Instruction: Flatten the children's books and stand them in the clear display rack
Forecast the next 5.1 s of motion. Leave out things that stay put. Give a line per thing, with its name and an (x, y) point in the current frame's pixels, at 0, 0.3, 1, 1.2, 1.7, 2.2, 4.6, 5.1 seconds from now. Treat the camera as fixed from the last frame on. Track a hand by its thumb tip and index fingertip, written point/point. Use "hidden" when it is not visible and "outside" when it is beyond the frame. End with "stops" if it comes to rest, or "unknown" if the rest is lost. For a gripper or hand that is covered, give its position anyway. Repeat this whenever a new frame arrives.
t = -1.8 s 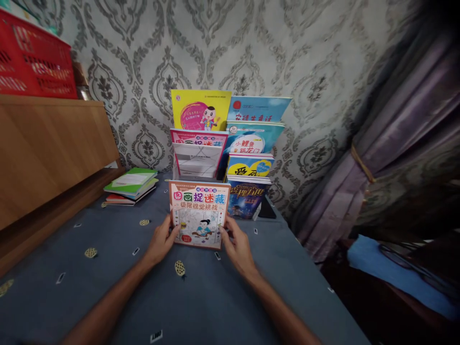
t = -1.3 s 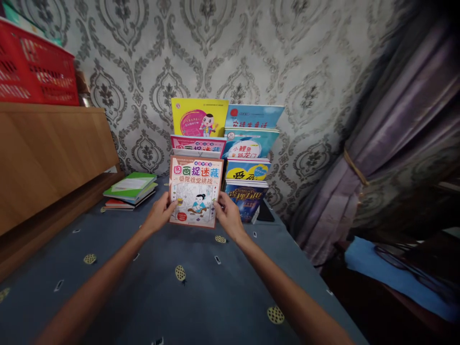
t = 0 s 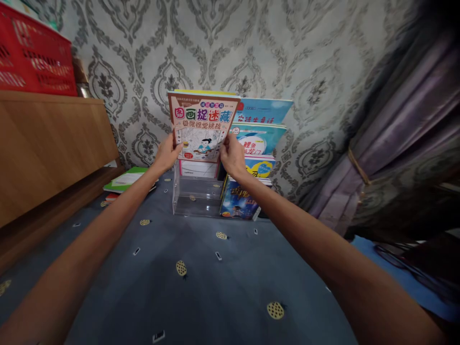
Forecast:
orange-bordered white picture book: (201, 128) (200, 135) (201, 147) (201, 151) stops
left hand: (184, 144)/(182, 132) (183, 150)/(182, 143) (183, 157)/(179, 148) (183, 151)/(175, 128) (186, 139)/(188, 114) (186, 142)/(179, 114) (183, 142)/(181, 132) (181, 151)/(180, 141)
right hand: (223, 146)/(219, 141) (221, 150)/(218, 146) (222, 157)/(224, 135) (222, 158)/(224, 137) (220, 161)/(220, 141) (219, 157)/(223, 138) (216, 156)/(212, 150) unknown

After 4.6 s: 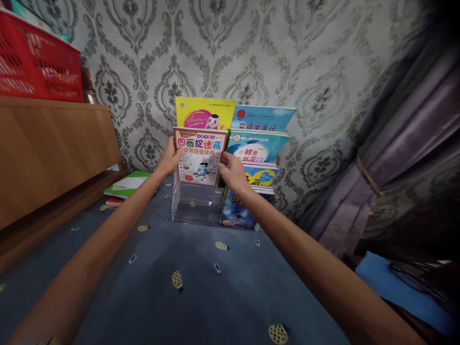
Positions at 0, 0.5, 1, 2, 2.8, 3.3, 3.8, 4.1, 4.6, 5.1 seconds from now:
green book with white text panel: (129, 184) (129, 184) (129, 184) (129, 184) (129, 184) (129, 184) (128, 183) (131, 183) (128, 188) (130, 214)
left hand: (183, 148)/(181, 138) (181, 157)/(181, 147) (179, 161)/(177, 151) (181, 158)/(182, 151) (182, 159)/(182, 149) (167, 183)/(166, 173) (140, 198)/(142, 190) (142, 194)/(135, 187) (133, 206)/(137, 195) (145, 226)/(145, 227)

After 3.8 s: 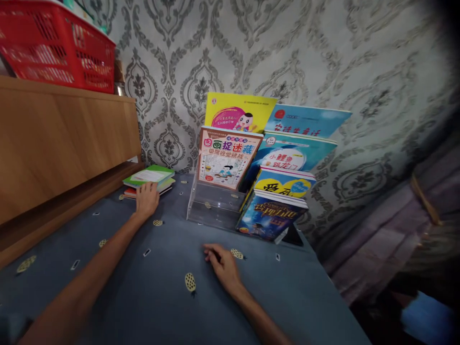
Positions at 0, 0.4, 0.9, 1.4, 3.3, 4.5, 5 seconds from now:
green book with white text panel: (149, 176) (151, 176) (149, 181) (150, 208) (168, 276) (209, 293) (210, 292)
left hand: (157, 192)/(159, 185) (159, 188)/(152, 180) (150, 199)/(154, 188) (161, 221)/(160, 222) (165, 251)/(166, 234) (203, 251)/(205, 241) (200, 249)/(203, 240)

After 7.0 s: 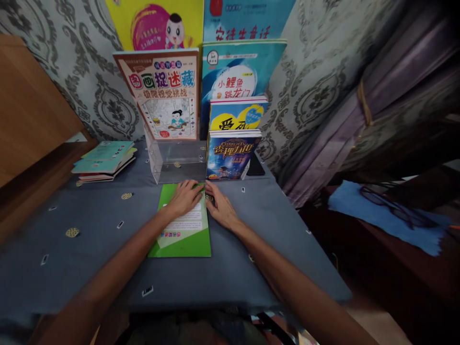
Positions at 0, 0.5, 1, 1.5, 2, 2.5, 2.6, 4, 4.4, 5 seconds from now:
left hand: (201, 194)/(204, 187) (200, 192)/(203, 186) (199, 191)/(203, 185) (198, 198)/(203, 192) (197, 224)/(208, 219) (191, 250)/(209, 251) (191, 250)/(209, 251) (150, 220)/(163, 213) (139, 247)/(157, 238) (153, 263)/(170, 254)
right hand: (206, 201)/(203, 180) (206, 200)/(204, 180) (206, 200)/(203, 181) (207, 199)/(203, 181) (207, 200)/(199, 186) (206, 201)/(197, 190) (206, 201)/(196, 191) (205, 203)/(196, 194) (205, 203)/(196, 195) (204, 204)/(195, 198)

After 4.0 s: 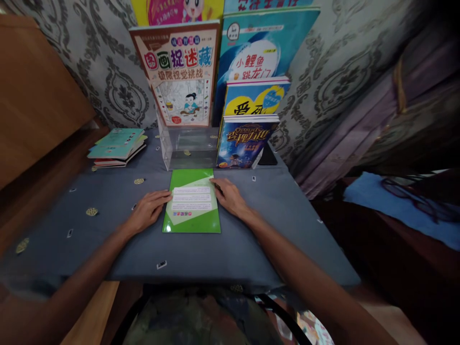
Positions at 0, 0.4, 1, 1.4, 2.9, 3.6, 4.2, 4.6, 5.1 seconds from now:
green book with white text panel: (192, 199) (192, 199) (192, 199) (192, 198) (173, 202) (173, 202) (174, 203) (174, 200) (174, 212)
left hand: (162, 203)/(174, 197) (153, 227)/(170, 220) (166, 241)/(182, 234) (208, 241)/(219, 232) (205, 205)/(201, 206) (204, 203)/(200, 207) (207, 208)/(201, 206) (200, 207)/(197, 204) (161, 209)/(162, 198)
right hand: (216, 190)/(206, 181) (215, 190)/(206, 182) (214, 190)/(205, 185) (214, 190)/(205, 186) (217, 186)/(208, 183) (216, 186)/(208, 182) (219, 189)/(211, 185) (216, 196)/(209, 193) (214, 200)/(208, 200)

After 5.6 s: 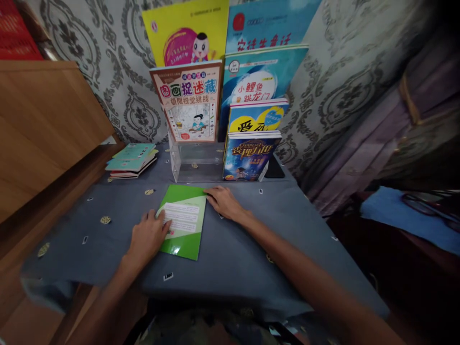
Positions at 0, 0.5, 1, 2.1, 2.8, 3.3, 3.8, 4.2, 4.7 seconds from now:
left hand: (168, 221)/(164, 215) (173, 219)/(168, 215) (190, 244)/(192, 234) (186, 241)/(192, 235) (190, 245)/(193, 235) (190, 244)/(197, 237) (188, 254)/(199, 244) (175, 252)/(185, 244) (168, 238)/(174, 233)
right hand: (207, 197)/(202, 193) (203, 193)/(200, 187) (203, 194)/(200, 187) (208, 226)/(197, 221) (204, 238)/(196, 237) (200, 248)/(202, 251) (201, 247)/(202, 251) stops

